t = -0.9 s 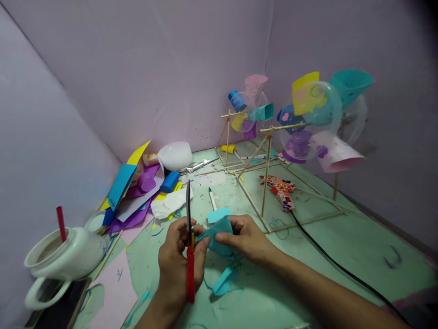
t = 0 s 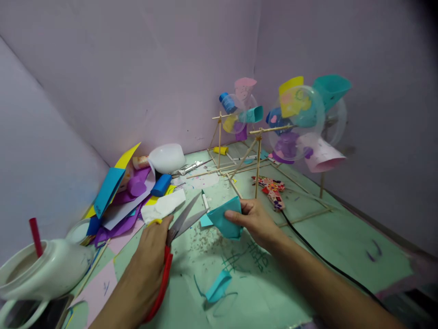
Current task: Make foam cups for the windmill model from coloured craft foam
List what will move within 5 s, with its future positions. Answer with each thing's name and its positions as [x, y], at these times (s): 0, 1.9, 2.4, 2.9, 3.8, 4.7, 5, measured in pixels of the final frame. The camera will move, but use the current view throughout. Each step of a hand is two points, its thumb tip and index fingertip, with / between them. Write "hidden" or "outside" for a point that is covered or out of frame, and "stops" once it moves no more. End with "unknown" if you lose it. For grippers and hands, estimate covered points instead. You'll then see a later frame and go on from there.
turquoise foam cup: [227, 218] [219, 229] [218, 231] [220, 232] [219, 256] [208, 235] [205, 236]
red and yellow handled scissors: [168, 239] [186, 247] [187, 249] [188, 250] [137, 240] stops
left hand: [169, 245]/[174, 218] [178, 252]/[189, 228] [177, 256]/[187, 233] [181, 252]/[191, 240] [225, 279]/[221, 238] [211, 246]/[210, 229] [210, 249]/[208, 221]
right hand: [224, 215]/[223, 217] [214, 232]/[208, 234] [213, 233]/[207, 233] [213, 228]/[216, 232] [219, 245]/[197, 220] [205, 259]/[203, 213] [219, 247]/[208, 233]

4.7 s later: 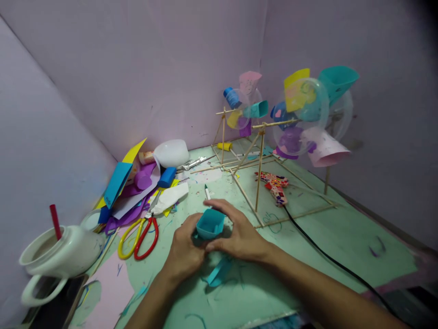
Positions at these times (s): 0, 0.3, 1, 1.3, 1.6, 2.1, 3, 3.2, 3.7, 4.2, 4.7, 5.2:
turquoise foam cup: [210, 226] [207, 227] [205, 230] [205, 230] [205, 233] [204, 225] [206, 242] [210, 244] [208, 239] [207, 240] [207, 232] [195, 222]
left hand: [213, 236]/[212, 221] [212, 239]/[210, 213] [215, 238]/[216, 226] [214, 238]/[218, 227] [209, 234]/[214, 225] [208, 234]/[207, 219] [196, 225]/[204, 216] [206, 229]/[218, 225] [201, 229]/[205, 229] [205, 233]/[205, 235] [201, 233]/[205, 227] [196, 230]/[193, 239]
right hand: [206, 247]/[205, 205] [220, 236]/[209, 222] [217, 232]/[212, 235] [218, 231]/[214, 239] [219, 232]/[216, 239] [217, 235]/[213, 205] [214, 230]/[220, 235] [215, 231]/[220, 234] [215, 232]/[215, 231] [214, 230]/[214, 230] [264, 193]/[262, 197] [269, 186]/[284, 194]

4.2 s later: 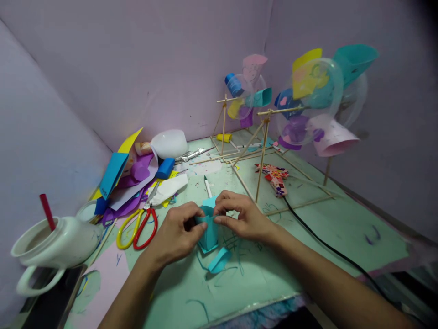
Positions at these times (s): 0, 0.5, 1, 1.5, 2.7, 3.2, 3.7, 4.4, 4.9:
turquoise foam cup: [207, 229] [208, 221] [195, 213] [192, 219] [189, 216] stops
floral patterned hot glue gun: [274, 176] [272, 172] [275, 175] hidden [222, 226] [221, 225] [223, 225] stops
left hand: [206, 223]/[205, 224] [201, 223]/[206, 217] [196, 220]/[193, 228] [187, 220]/[192, 222] [186, 220]/[180, 229] [188, 221]/[182, 231] [188, 220]/[181, 231] [189, 219]/[183, 231] [190, 218]/[184, 229]
right hand: [215, 219]/[215, 220] [265, 183]/[263, 187] [269, 177]/[284, 185] unknown

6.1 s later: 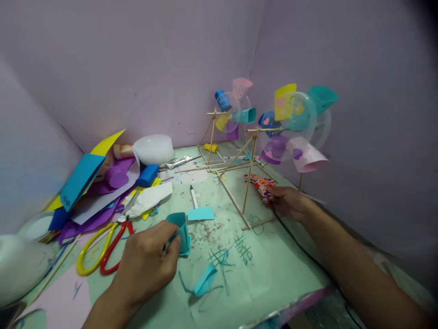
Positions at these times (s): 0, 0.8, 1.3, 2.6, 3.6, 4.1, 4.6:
turquoise foam cup: [179, 233] [184, 239] [185, 238] [186, 239] [185, 224] [181, 222] [186, 222]
left hand: [177, 236]/[177, 244] [178, 241]/[179, 253] [177, 240]/[187, 246] [178, 239]/[188, 247] [189, 239]/[187, 221] [189, 236]/[184, 225] [190, 236]/[187, 217]
right hand: [265, 190]/[266, 189] [197, 229]/[183, 214] [197, 227]/[191, 217] [197, 227]/[197, 222] [200, 223]/[205, 206] [204, 206]/[200, 197] [209, 196]/[204, 195]

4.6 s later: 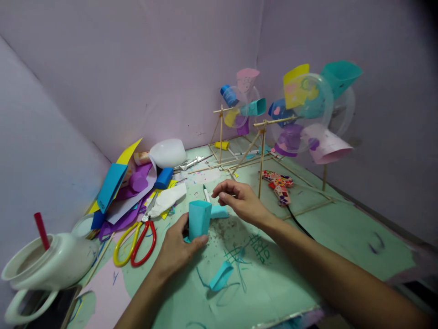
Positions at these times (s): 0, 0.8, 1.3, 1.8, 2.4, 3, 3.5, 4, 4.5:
turquoise foam cup: [199, 221] [204, 233] [204, 224] [206, 232] stops
left hand: [204, 234]/[200, 216] [197, 232]/[197, 218] [200, 238]/[195, 209] [196, 254]/[213, 247] [196, 252]/[212, 255] [196, 254]/[209, 261] [194, 256]/[211, 258] [197, 254]/[211, 254] [196, 256]/[212, 258]
right hand: [219, 196]/[214, 194] [219, 198]/[215, 197] [216, 229]/[216, 230] [216, 239]/[226, 244] [219, 239]/[229, 244] [220, 240]/[229, 248] stops

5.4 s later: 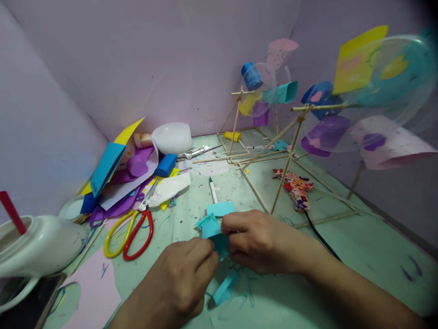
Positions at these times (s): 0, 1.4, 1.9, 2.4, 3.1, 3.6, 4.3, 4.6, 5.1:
turquoise foam cup: [214, 235] [213, 235] [213, 235] [213, 235] [215, 226] [211, 234] [208, 219] [220, 210] [215, 215]
left hand: [201, 265]/[218, 270] [206, 267]/[222, 266] [206, 266]/[223, 268] [204, 267]/[222, 268] [195, 239]/[201, 204] [197, 237]/[202, 205] [221, 243]/[216, 218] [207, 225]/[208, 208] [209, 230]/[205, 212]
right hand: [230, 245]/[242, 257] [232, 247]/[241, 256] [231, 247]/[241, 256] [230, 248]/[240, 256] [233, 235]/[238, 245] [234, 241]/[238, 252] [212, 233]/[206, 206] [220, 208]/[217, 203] [211, 240]/[205, 211]

